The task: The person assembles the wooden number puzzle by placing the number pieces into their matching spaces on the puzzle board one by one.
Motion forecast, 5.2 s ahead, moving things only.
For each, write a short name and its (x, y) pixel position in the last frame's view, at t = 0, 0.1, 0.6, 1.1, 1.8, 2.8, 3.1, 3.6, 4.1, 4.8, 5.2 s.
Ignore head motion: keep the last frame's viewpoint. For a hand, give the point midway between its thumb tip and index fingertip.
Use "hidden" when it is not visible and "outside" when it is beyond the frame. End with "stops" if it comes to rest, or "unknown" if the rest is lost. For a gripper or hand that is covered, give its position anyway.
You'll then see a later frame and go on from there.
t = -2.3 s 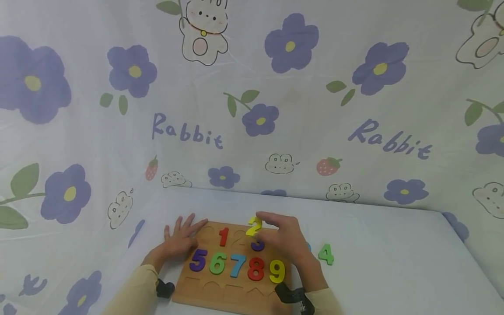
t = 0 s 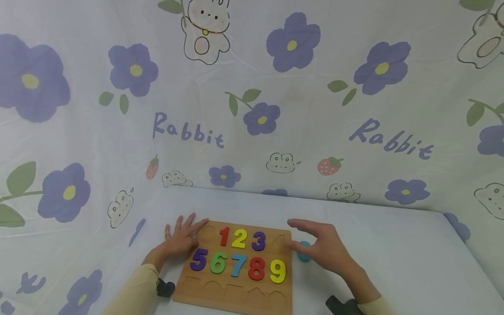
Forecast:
green number 4 piece: (327, 254) (327, 254) (327, 254) (327, 254) (327, 254) (328, 252) (328, 245) (308, 237) (290, 235) (280, 242) (279, 242)
right hand: (287, 226) (295, 228) (325, 238) (333, 242) (326, 242) (327, 240) (327, 235) (308, 227) (292, 226) (282, 232) (280, 233)

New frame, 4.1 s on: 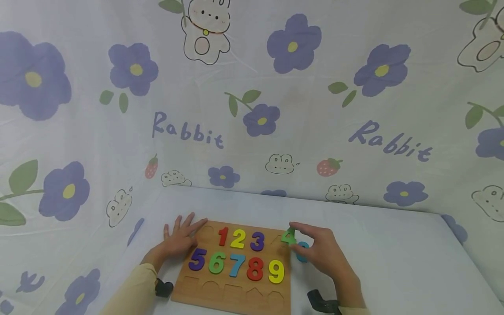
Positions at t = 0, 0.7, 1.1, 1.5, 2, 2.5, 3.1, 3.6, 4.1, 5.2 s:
green number 4 piece: (289, 236) (278, 243) stops
right hand: (290, 227) (280, 233) (278, 234) (278, 234) (278, 234) (284, 231) (304, 230) (309, 235) (306, 239) (302, 237)

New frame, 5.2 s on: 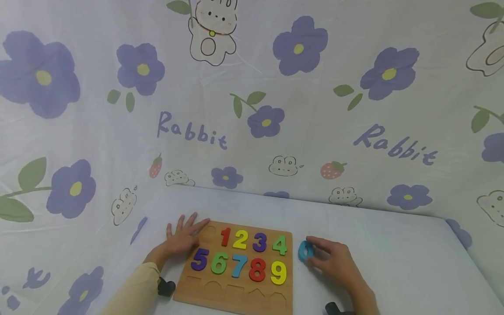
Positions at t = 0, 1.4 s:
blue number 0 piece: (306, 251) (213, 227)
right hand: (305, 239) (221, 218)

